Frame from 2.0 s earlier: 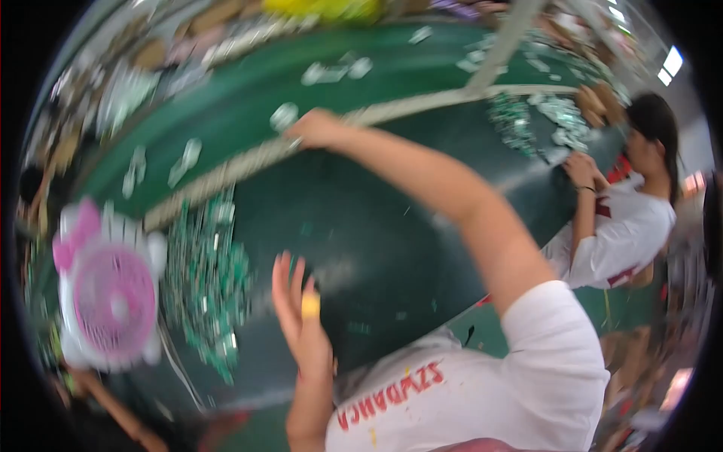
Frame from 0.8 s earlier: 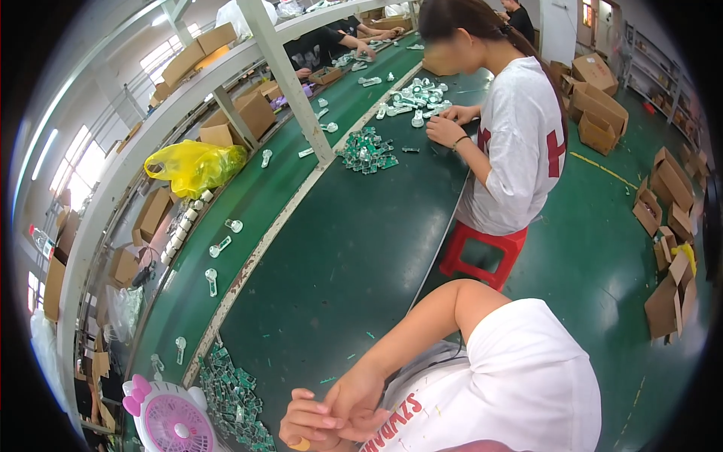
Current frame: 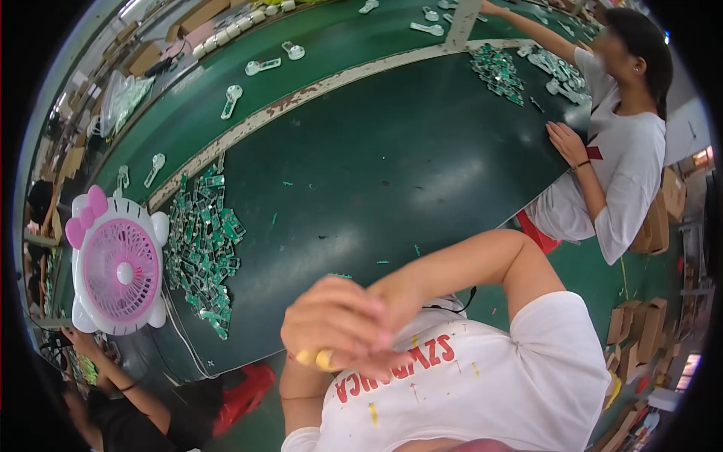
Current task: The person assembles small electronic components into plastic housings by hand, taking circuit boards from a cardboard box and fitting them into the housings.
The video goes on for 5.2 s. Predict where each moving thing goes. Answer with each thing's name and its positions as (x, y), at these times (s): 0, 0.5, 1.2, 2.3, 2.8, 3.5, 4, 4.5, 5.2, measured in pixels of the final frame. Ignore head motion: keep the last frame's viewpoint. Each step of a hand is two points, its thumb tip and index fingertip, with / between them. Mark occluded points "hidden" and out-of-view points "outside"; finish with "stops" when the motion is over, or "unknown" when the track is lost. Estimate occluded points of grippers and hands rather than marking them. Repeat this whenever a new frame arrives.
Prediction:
white plastic fan housing: (369, 7) (369, 7) (329, 51) (324, 276) (325, 275) (318, 283) (318, 283) (318, 287) (325, 284)
green circuit board: hidden hidden hidden hidden (283, 231) (319, 243) (320, 241) (319, 247) (317, 256)
left hand: (369, 369)/(367, 335) (332, 234)/(321, 208) (337, 234)/(333, 212) (231, 223)/(221, 209) (273, 246)/(264, 220) (319, 255)/(312, 224) (315, 258)/(313, 227) (314, 263)/(313, 229) (313, 248)/(338, 243)
right hand: (372, 343)/(331, 370) (359, 38)/(363, 26) (333, 56)/(333, 50) (335, 249)/(327, 238) (338, 249)/(331, 251) (328, 249)/(332, 250) (328, 245)/(333, 250) (323, 247)/(326, 251) (335, 257)/(330, 250)

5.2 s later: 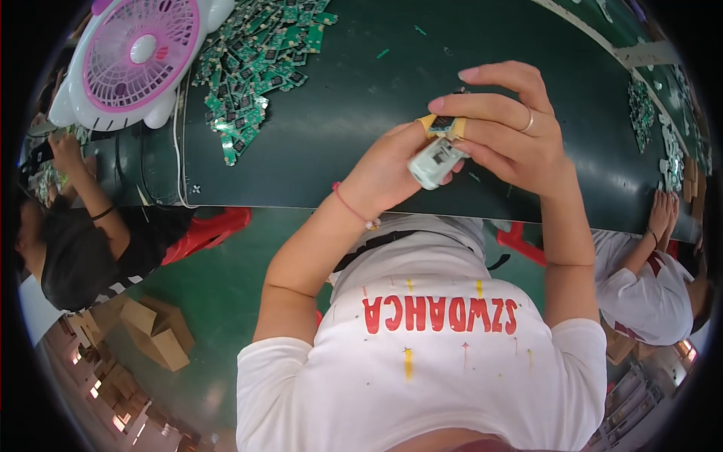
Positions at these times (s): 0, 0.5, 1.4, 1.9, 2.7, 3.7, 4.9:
white plastic fan housing: (435, 162) (444, 132) (467, 110) (462, 107) (460, 86) outside hidden
green circuit board: (444, 122) (466, 93) (458, 127) (451, 130) (445, 116) outside hidden
white plastic fan housing: hidden hidden hidden hidden hidden outside (435, 135)
left hand: (420, 111)/(454, 126) (434, 114)/(433, 72) (438, 109)/(428, 40) (432, 97)/(427, 34) (423, 86)/(415, 31) (423, 90)/(414, 37) (379, 82)/(382, 48)
right hand: (465, 138)/(469, 127) (486, 115)/(466, 87) (465, 127)/(460, 96) (455, 126)/(454, 98) (442, 116)/(441, 99) outside (451, 132)/(443, 129)

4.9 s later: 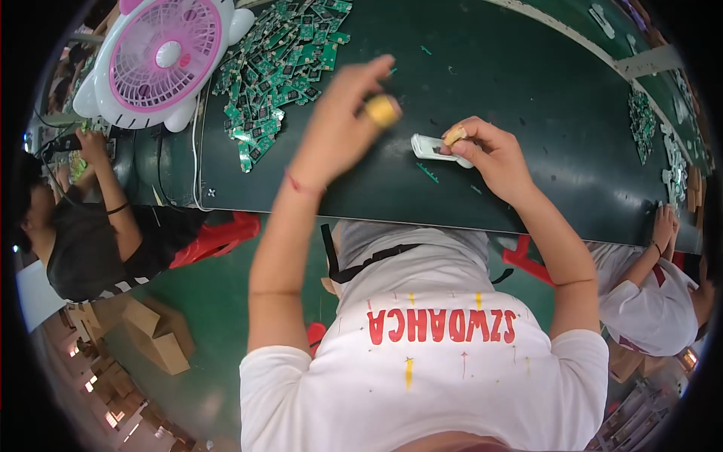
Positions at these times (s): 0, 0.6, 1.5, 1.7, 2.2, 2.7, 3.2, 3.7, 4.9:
white plastic fan housing: (438, 150) (451, 171) (451, 176) (427, 142) (411, 181) (430, 124) (437, 130) (428, 130) (401, 145)
green circuit board: hidden (411, 75) (450, 125) (422, 117) (422, 142) (470, 140) (460, 150) (437, 157) hidden
left hand: (386, 99)/(388, 67) (404, 92)/(429, 69) (423, 141)/(462, 103) (413, 124)/(430, 73) (420, 143)/(445, 157) (429, 127)/(420, 69) (434, 134)/(437, 74) (423, 126)/(413, 66) (415, 143)/(414, 93)
right hand: (453, 147)/(446, 144) (460, 141)/(453, 145) (455, 131)/(454, 135) (446, 131)/(450, 127) (440, 170)/(437, 169) (470, 132)/(463, 104) (458, 140)/(457, 115) (438, 153)/(447, 129) (437, 96)/(441, 85)

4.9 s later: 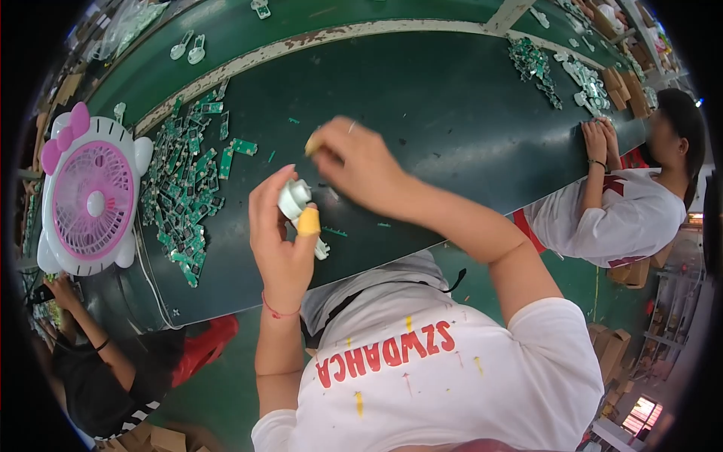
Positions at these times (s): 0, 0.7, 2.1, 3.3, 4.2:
white plastic fan housing: (302, 215) (498, 51) stops
white plastic fan housing: hidden hidden outside (329, 184) (375, 198)
left hand: (311, 209)/(291, 168) (405, 56)/(382, 17) outside (321, 170)/(330, 153) (351, 199)/(348, 190)
right hand: (319, 156)/(318, 145) (384, 217)/(378, 209) (403, 196)/(407, 181) (331, 149)/(316, 135) (407, 169)/(388, 152)

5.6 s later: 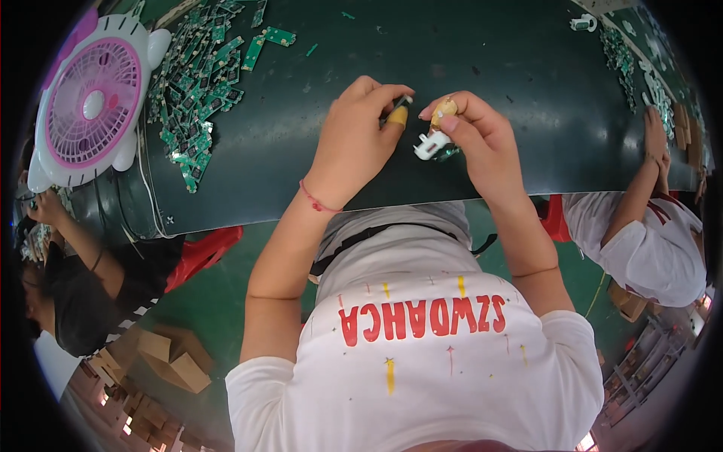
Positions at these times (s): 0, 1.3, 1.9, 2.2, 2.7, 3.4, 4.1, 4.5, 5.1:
green circuit board: (402, 103) hidden hidden (405, 84) (427, 85) (389, 130) (377, 105) outside hidden
white plastic fan housing: (433, 144) (445, 160) (442, 139) (411, 147) (398, 126) (386, 97) (361, 71) outside hidden
pile of green circuit boards: (198, 85) (198, 85) (198, 85) (198, 85) (198, 85) (198, 85) (198, 85) (231, 73) (269, 78)
left hand: (397, 121)/(406, 93) (389, 125)/(429, 83) (388, 117)/(410, 59) (390, 111)/(436, 120) (403, 121)/(386, 65) (370, 95)/(357, 44) (366, 74)/(291, 32) (194, 73)/(186, 44) (201, 30)/(198, 4)
right hand: (442, 116)/(433, 121) (430, 107)/(421, 127) (422, 91)/(416, 107) (425, 118)/(431, 112) (445, 97)/(433, 67) (400, 123)/(405, 98) (371, 91)/(374, 105) outside outside

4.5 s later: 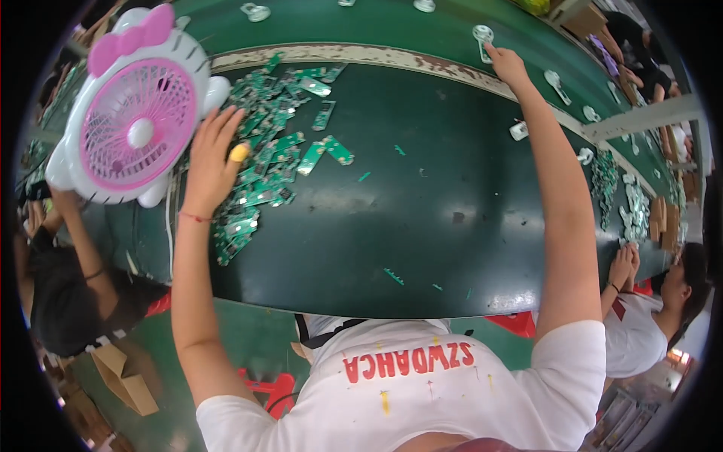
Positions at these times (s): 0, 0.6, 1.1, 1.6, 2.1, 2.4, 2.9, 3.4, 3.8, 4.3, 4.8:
white plastic fan housing: (520, 131) (515, 142) (476, 199) (455, 248) (453, 287) (444, 294) (438, 291) (439, 287) stops
pile of green circuit boards: (269, 153) (310, 179) (306, 176) (308, 175) (307, 170) stops
pink and white cat-shaped desk fan: (137, 125) (137, 125) (137, 125) (137, 125) (137, 125) (137, 125) (137, 125) (137, 125) (137, 125) (137, 125) (116, 142)
left hand: (240, 145)/(240, 112) (264, 112)/(266, 79) (284, 115)/(282, 76) (255, 200)/(231, 166) (242, 160)/(242, 135) (239, 135)/(237, 116) (224, 129)/(201, 115) (231, 135)/(218, 125) (218, 135)/(196, 124) (230, 129)/(197, 119) (63, 169)/(60, 177)
right hand: (480, 43)/(488, 57) (522, 137)/(516, 128) (490, 179)/(490, 173) (470, 218)/(470, 215) (464, 256)/(467, 256) (454, 261)/(456, 262) (446, 261)/(447, 260) stops

